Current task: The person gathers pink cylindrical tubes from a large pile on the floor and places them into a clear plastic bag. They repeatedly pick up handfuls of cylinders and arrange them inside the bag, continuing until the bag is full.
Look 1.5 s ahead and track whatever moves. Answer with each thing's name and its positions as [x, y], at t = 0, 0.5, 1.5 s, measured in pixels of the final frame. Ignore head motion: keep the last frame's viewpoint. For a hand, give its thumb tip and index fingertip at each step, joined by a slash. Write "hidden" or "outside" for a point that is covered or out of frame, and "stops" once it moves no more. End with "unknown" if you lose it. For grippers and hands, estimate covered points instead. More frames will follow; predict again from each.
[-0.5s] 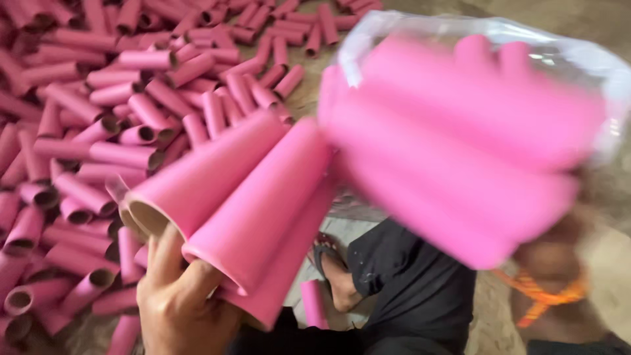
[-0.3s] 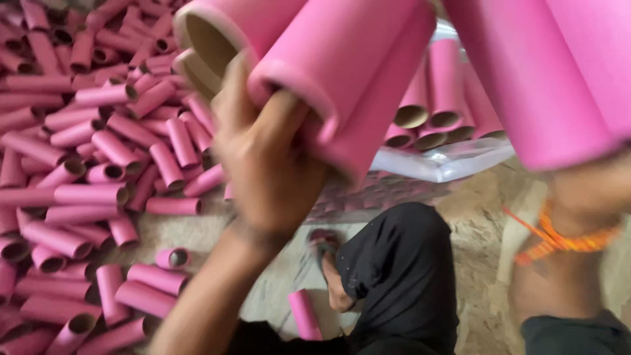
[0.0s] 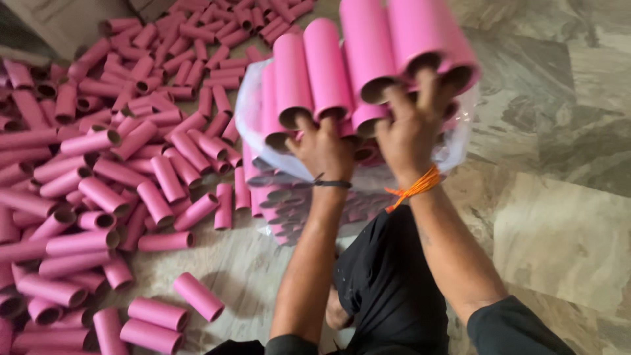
bunch of pink tubes: [406, 51] [374, 49] [374, 49]
clear plastic bag of tubes: [353, 158] [353, 158] [345, 108]
left hand: [338, 129]/[330, 105] [262, 137]/[248, 122] [229, 112]/[232, 116]
right hand: [388, 109]/[387, 91] [441, 124]/[446, 99] [480, 67]/[470, 67]

